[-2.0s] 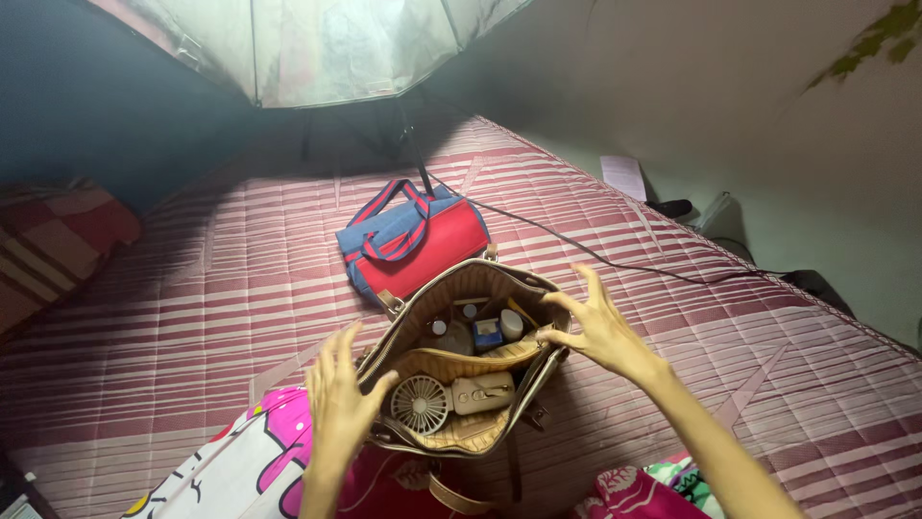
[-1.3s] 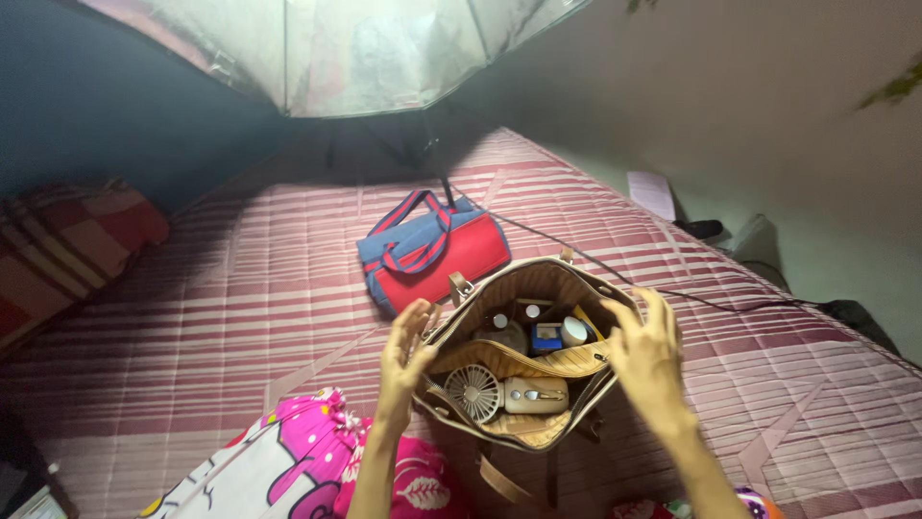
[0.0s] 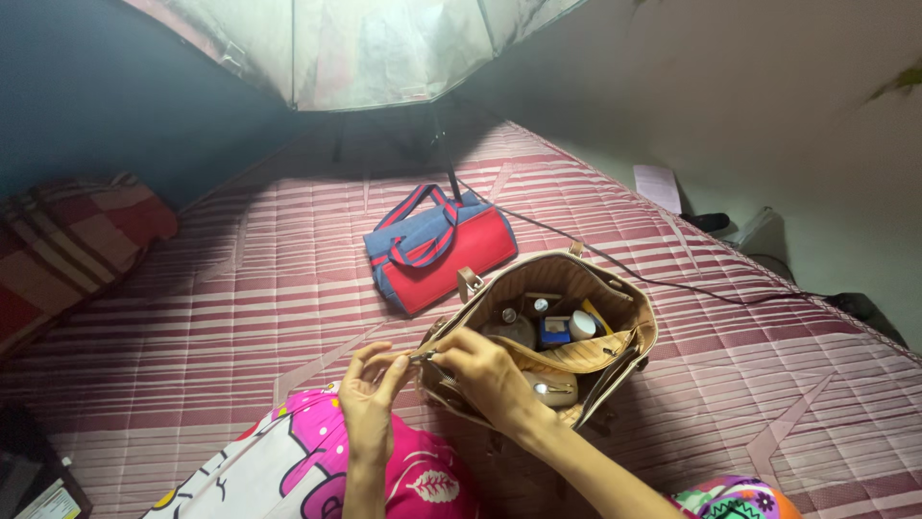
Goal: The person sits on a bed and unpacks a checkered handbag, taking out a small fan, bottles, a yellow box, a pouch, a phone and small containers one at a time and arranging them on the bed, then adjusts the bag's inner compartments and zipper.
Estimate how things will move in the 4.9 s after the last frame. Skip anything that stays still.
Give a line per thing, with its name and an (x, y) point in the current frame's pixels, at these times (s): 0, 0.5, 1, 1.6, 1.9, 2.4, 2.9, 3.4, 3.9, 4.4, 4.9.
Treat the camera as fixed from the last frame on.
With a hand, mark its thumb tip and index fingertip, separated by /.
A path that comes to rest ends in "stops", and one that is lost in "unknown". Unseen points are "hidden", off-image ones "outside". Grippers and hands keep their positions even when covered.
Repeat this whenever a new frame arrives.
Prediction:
beige checkered handbag: (536, 343) (530, 346) (519, 362) (522, 351) (523, 358) (518, 355) (519, 363) (531, 352) (555, 355) (551, 360) (536, 353)
left hand: (400, 362)/(390, 343) (373, 362)/(361, 376) (347, 371)/(336, 380) (503, 354)/(508, 318) (503, 355)/(508, 340) (512, 367)/(527, 339) (510, 383)/(530, 371) (501, 382)/(499, 362) (442, 391)/(363, 352) (428, 377)/(407, 344) (473, 329)/(483, 302)
right hand: (449, 368)/(439, 359) (488, 366)/(478, 357) (649, 342)/(633, 332) (552, 361)/(544, 308) (564, 348)/(549, 330) (619, 336)/(650, 332) (643, 349)/(650, 346) (510, 350)/(523, 347) (390, 365)/(407, 367) (382, 400)/(390, 383) (575, 402)/(566, 377)

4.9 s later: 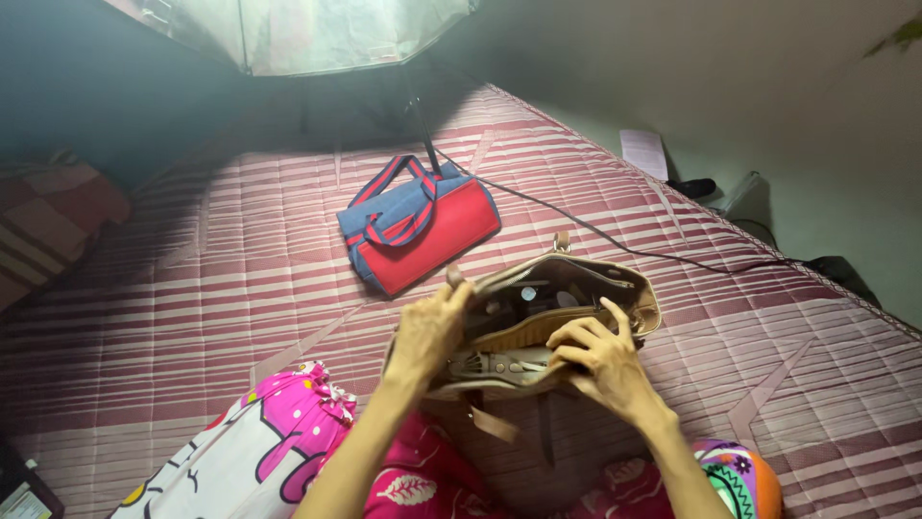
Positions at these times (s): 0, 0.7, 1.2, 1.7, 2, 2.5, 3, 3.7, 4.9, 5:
beige checkered handbag: (521, 332) (470, 363) (458, 365) (463, 370) (469, 363) (474, 369) (473, 373) (464, 375) (446, 375) (438, 373)
small white handheld fan: (493, 365) (493, 365) (493, 365) (493, 365) (493, 365) (493, 365) (469, 385) (441, 408) (584, 311) (584, 311)
left hand: (456, 309)/(466, 281) (380, 363)/(376, 328) (518, 308)/(520, 304) (376, 437)/(375, 424) (430, 370)/(429, 354) (422, 365)/(418, 332) (476, 393)/(458, 331) (438, 335)/(424, 315) (480, 333)/(479, 300) (451, 360)/(447, 325)
right hand: (561, 379)/(552, 355) (476, 355)/(460, 338) (541, 317)/(541, 296) (544, 308)/(541, 294) (470, 365)/(451, 332) (495, 414)/(494, 404) (499, 369)/(489, 358) (461, 388)/(444, 369) (576, 267)/(567, 251) (516, 299)/(496, 290)

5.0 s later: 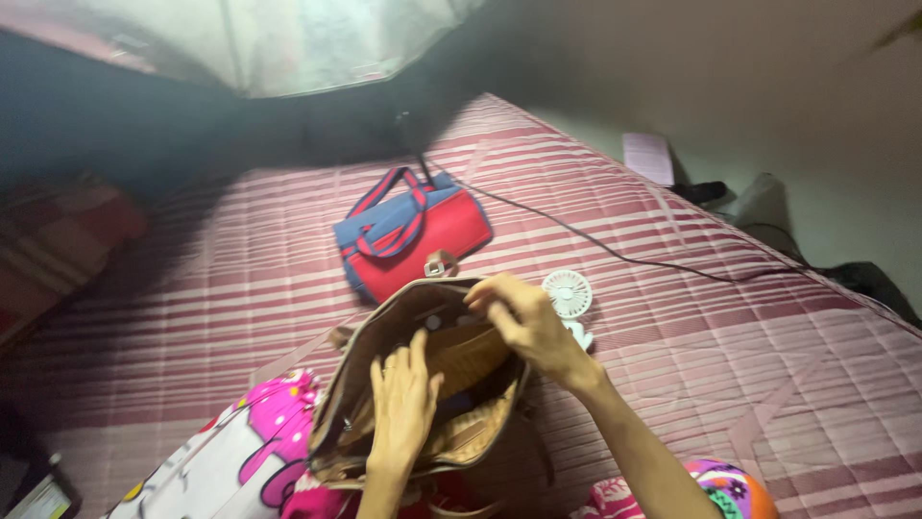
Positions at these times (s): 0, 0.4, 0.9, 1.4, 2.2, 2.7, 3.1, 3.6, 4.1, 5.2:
beige checkered handbag: (422, 382) (444, 380) (436, 383) (422, 376) (447, 384) (421, 389) (427, 367) (417, 384) (424, 395) (427, 386)
flat yellow square box: hidden hidden (438, 318) (608, 326) (615, 339) (615, 339) (615, 339) (615, 339) (615, 339) hidden
pale lavender bottle with white cap: (471, 326) (471, 326) (471, 326) (471, 326) (502, 313) (526, 304) (622, 339) (605, 318) stops
yellow lotion tube: hidden hidden hidden hidden hidden hidden hidden hidden (479, 307) (640, 334)
left hand: (437, 369)/(433, 335) (460, 402)/(470, 392) (434, 351)/(434, 325) (588, 344)/(598, 316) (437, 355)/(440, 330) (466, 328)/(465, 295) (615, 341)/(621, 298) (448, 334)/(463, 316) (430, 328)/(428, 301) (488, 348)/(497, 326)
right hand: (495, 309)/(475, 301) (438, 318)/(424, 304) (463, 309)/(460, 297) (626, 311)/(627, 294) (465, 329)/(463, 323) (543, 318)/(563, 292) (618, 317)/(629, 298) (476, 322)/(476, 309) (523, 325)/(529, 291) (532, 310)/(531, 294)

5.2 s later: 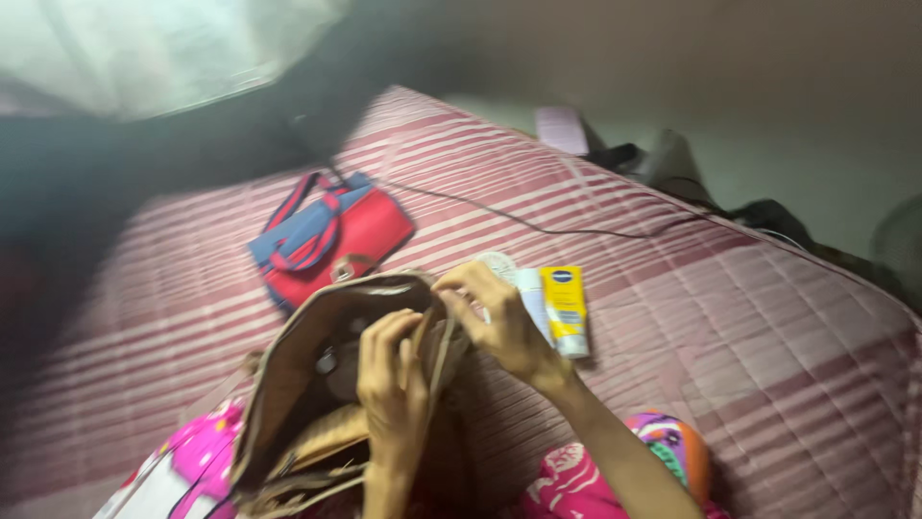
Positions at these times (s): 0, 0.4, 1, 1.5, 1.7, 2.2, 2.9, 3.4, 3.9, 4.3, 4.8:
beige checkered handbag: (353, 392) (388, 384) (352, 395) (351, 371) (351, 371) (368, 385) (371, 389) (354, 363) (354, 363) (358, 390) (383, 387)
blue and white carton: hidden hidden (463, 280) (531, 316) (528, 321) (520, 316) stops
pink perfume bottle: (327, 363) (327, 363) (327, 363) (327, 363) (327, 363) (327, 363) (352, 340) (574, 286) (589, 303) (600, 316) (600, 316)
amber perfume bottle: (356, 328) (356, 328) (356, 328) (356, 328) (356, 328) (356, 328) (356, 328) (356, 328) (356, 328) (356, 328) (395, 328)
left hand: (410, 343)/(414, 320) (370, 355)/(362, 329) (381, 331)/(381, 301) (523, 314)/(526, 283) (507, 325)/(511, 282) (293, 377)/(293, 355) (303, 379)/(302, 349) (513, 330)/(518, 304) (562, 322)/(572, 295) (326, 331)/(314, 310) (331, 338)/(325, 309)
right hand: (448, 299)/(445, 282) (377, 323)/(377, 299) (477, 294)/(516, 224) (525, 315)/(526, 286) (515, 299)/(533, 246) (355, 345)/(335, 339) (382, 319)/(380, 304) (574, 281)/(582, 270) (565, 314)/(577, 281) (400, 327)/(386, 310) (365, 330)/(361, 323)

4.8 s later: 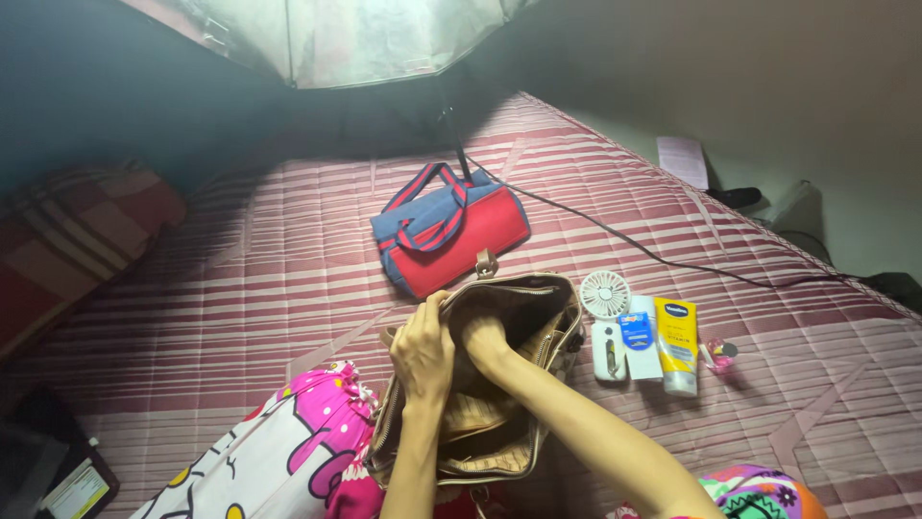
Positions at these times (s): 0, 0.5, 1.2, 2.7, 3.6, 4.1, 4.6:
beige checkered handbag: (478, 382) (473, 366) (473, 366) (472, 388) (530, 348) (530, 348) (490, 389)
amber perfume bottle: (528, 327) (584, 337) (695, 361) (725, 376) stops
round container with green lid: (461, 363) (461, 363) (461, 363) (548, 351) (658, 317) (699, 318) (699, 318)
left hand: (438, 324)/(441, 295) (455, 310)/(431, 271) (676, 367)/(685, 333) (417, 356)/(419, 336) (651, 352)/(650, 289) (623, 362)/(646, 325) (463, 374)/(473, 340)
right hand: (458, 323)/(454, 316) (598, 319)/(604, 300) (673, 367)/(683, 351) (556, 365)/(558, 317) (662, 308)/(667, 302) (653, 300)/(652, 277) (529, 385)/(527, 354)

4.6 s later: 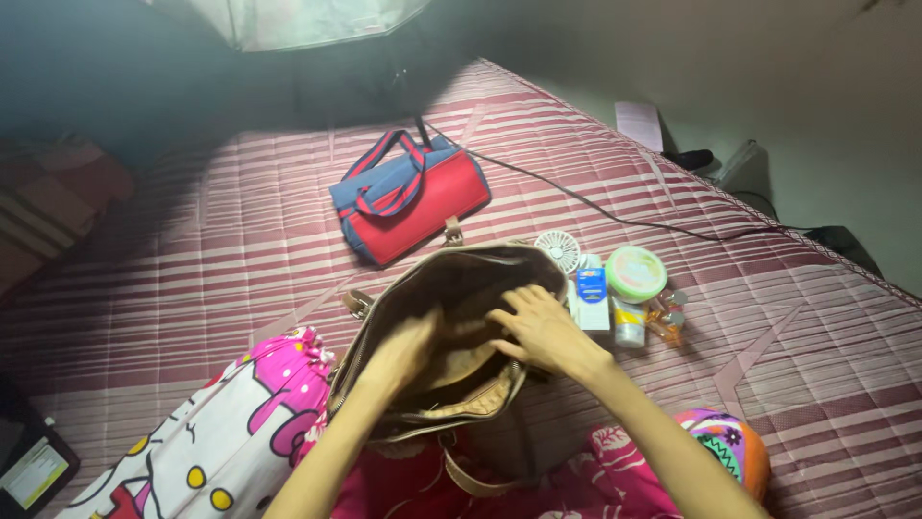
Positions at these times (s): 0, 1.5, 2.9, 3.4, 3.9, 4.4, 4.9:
beige checkered handbag: (449, 346) (440, 339) (439, 341) (461, 355) (461, 349) (432, 329) (432, 329)
dark gray pouch: hidden (442, 317) (630, 280) stops
blue and black handheld device: hidden hidden hidden hidden hidden (575, 321) (613, 275)
left hand: (430, 340)/(438, 306) (394, 311)/(398, 283) (440, 376)/(445, 345) (413, 336)/(419, 328) (402, 319)/(411, 305) (518, 314)/(478, 253) (626, 290)/(584, 255)
right hand: (491, 344)/(489, 314) (496, 310)/(467, 293) (469, 343)/(460, 330) (508, 390)/(504, 359) (448, 369)/(442, 356) (604, 348)/(614, 319) (609, 333)/(630, 297)

